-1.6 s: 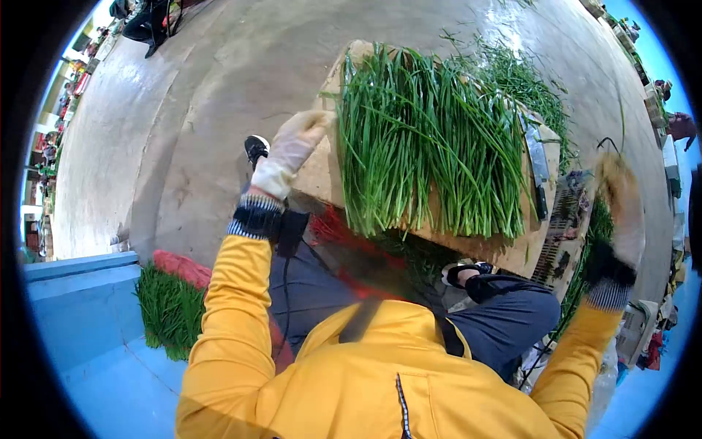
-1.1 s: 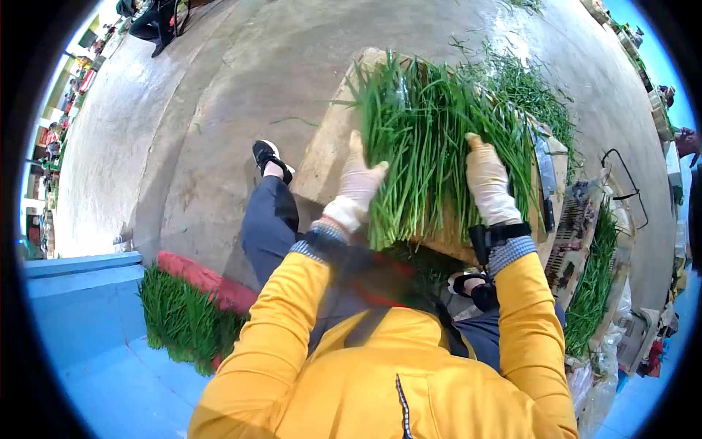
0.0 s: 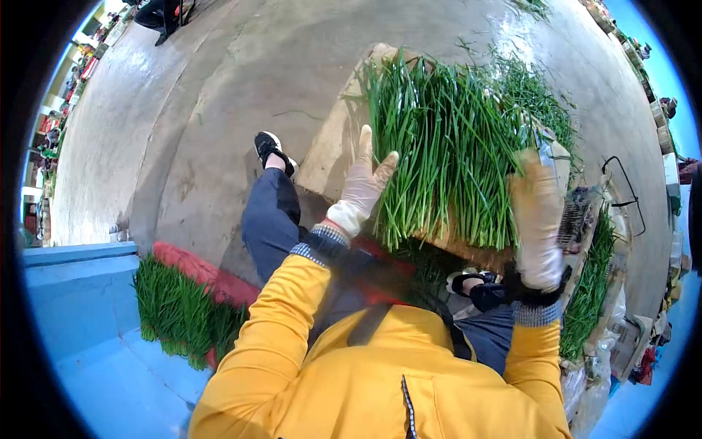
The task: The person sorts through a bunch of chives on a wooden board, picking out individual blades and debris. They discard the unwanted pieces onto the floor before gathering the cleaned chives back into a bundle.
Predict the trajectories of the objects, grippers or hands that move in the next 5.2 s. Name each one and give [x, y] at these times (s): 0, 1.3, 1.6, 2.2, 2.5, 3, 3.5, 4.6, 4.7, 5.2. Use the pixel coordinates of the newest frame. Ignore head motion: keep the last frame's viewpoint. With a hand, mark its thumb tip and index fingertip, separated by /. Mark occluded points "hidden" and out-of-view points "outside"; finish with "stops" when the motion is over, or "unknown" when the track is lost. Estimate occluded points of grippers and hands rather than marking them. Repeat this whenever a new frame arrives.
bunch of green chives: [444, 151] [461, 151] [466, 154] [466, 153] [467, 155] [467, 155] [464, 155] [458, 156] stops
left hand: [394, 154]/[364, 121] [438, 169]/[399, 108] [426, 158]/[401, 107] [420, 161]/[396, 117] [419, 155]/[408, 113] [431, 184]/[456, 168] [418, 180]/[442, 161] [420, 180]/[442, 162] stops
right hand: [503, 178]/[499, 169] [502, 191]/[537, 168] [511, 191]/[538, 175] [453, 192]/[460, 177] [471, 195]/[478, 177] [433, 225]/[435, 221] [439, 209]/[440, 187] [520, 212]/[511, 207] [554, 181]/[545, 173] [398, 221]/[401, 224]

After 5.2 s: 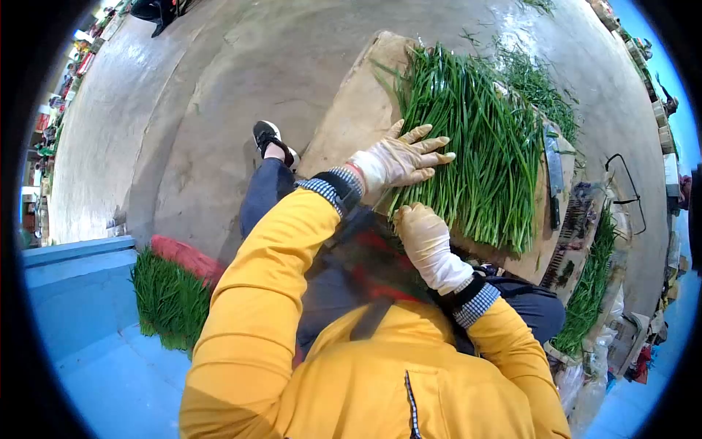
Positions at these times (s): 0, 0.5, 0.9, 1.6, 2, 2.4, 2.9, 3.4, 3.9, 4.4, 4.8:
bunch of green chives: [465, 147] [467, 145] [473, 148] [483, 155] [490, 160] [489, 162] [501, 160] [479, 159] stops
left hand: [431, 171]/[450, 154] [432, 170]/[452, 149] [429, 166]/[449, 147] [461, 124]/[413, 81] [461, 133]/[450, 85] [471, 191]/[490, 156] [487, 174]/[499, 136] [442, 169]/[462, 152] [475, 181]/[499, 166] [457, 163]/[485, 144] [456, 172]/[480, 153]
right hand: [404, 214]/[407, 217] [461, 216]/[459, 195] [415, 223]/[415, 224] [519, 184]/[547, 167] [516, 193]/[537, 173] [535, 195]/[544, 186] [478, 204]/[505, 170] [507, 209]/[517, 185] [457, 242]/[458, 238] [452, 210]/[445, 191] [428, 239]/[427, 234]

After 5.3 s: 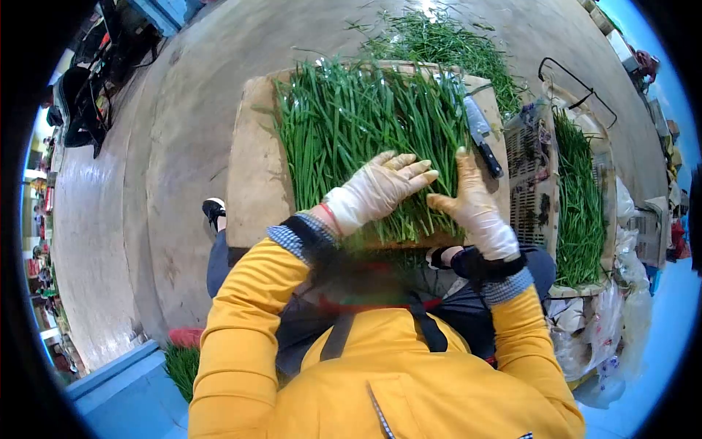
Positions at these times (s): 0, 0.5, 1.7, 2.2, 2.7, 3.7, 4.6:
bunch of green chives: [373, 148] [375, 146] [375, 150] [375, 144] [376, 144] [374, 144] [361, 135]
left hand: [400, 182]/[435, 169] [378, 191]/[401, 171] [413, 196]/[404, 155] [453, 177]/[476, 150] [436, 152]/[455, 124] [438, 170]/[459, 148] [360, 139]/[378, 108]
right hand: [438, 190]/[466, 142] [456, 174]/[459, 168] [460, 175]/[463, 175] [457, 183]/[462, 185] [454, 177]/[458, 180] [452, 119]/[447, 114] [414, 53]/[410, 50]

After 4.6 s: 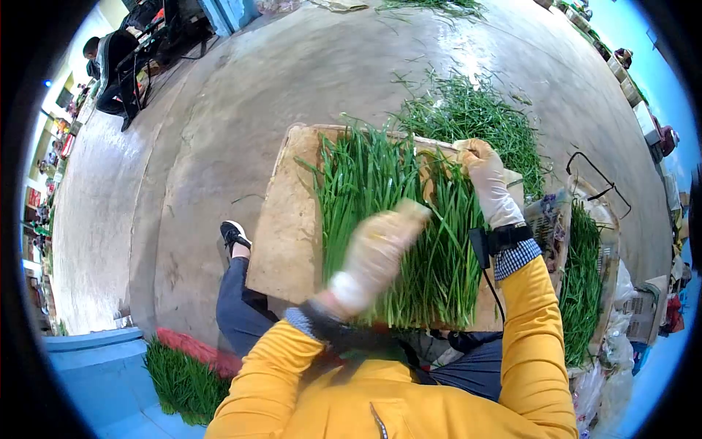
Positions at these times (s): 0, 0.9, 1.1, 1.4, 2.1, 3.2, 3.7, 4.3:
bunch of green chives: [397, 225] [397, 225] [397, 225] [397, 225] [397, 225] [395, 225] [384, 217] [392, 220]
single chive blade: [437, 156] [417, 149] [458, 204] [462, 201] [421, 277] hidden hidden hidden
left hand: [398, 234]/[422, 211] [413, 176]/[412, 144] [417, 192]/[424, 174] [398, 219]/[405, 206] [406, 224]/[402, 233] [408, 318]/[429, 291] [398, 307]/[421, 280] [387, 307]/[413, 286]
right hand: [461, 147]/[458, 142] [434, 131]/[421, 130] [471, 221]/[459, 207] [530, 195]/[525, 181] [403, 261]/[397, 256] [532, 91]/[520, 93] [400, 116]/[395, 119] outside

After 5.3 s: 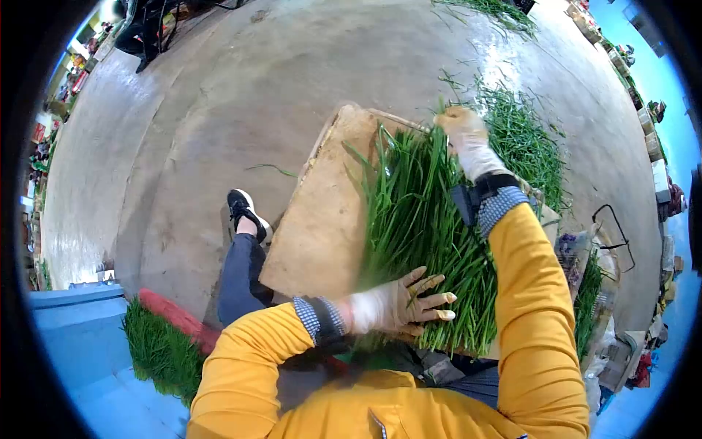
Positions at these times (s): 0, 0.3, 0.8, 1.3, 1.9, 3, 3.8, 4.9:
bunch of green chives: [433, 239] [445, 242] [443, 243] [437, 238] [449, 248] hidden [451, 246] [445, 260]
right hand: [435, 116]/[441, 116] [511, 123]/[504, 129] [452, 108]/[454, 96] [453, 113]/[443, 111] unknown

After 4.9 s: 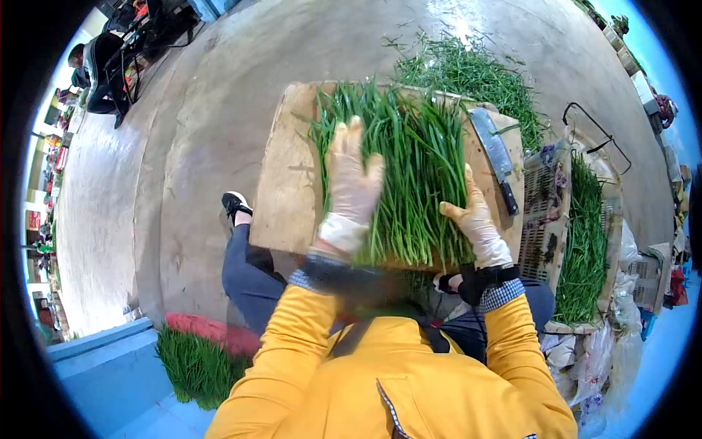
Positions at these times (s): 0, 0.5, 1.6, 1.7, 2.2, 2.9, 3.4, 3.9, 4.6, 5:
left hand: [379, 156]/[356, 119] [360, 206]/[319, 181] [393, 207]/[403, 178] [393, 209]/[403, 179] [390, 209]/[403, 180] [385, 223]/[402, 192] [415, 249]/[433, 217] [414, 252]/[428, 216] [405, 251]/[414, 216] [400, 254]/[412, 214]
right hand: [441, 203]/[467, 163] [426, 222]/[428, 214] [437, 189]/[428, 167] [411, 220]/[397, 205] [441, 332]/[432, 331] [466, 222]/[462, 202] [478, 214]/[495, 187] [421, 174]/[425, 171] [486, 141]/[488, 117] [422, 212]/[424, 197]

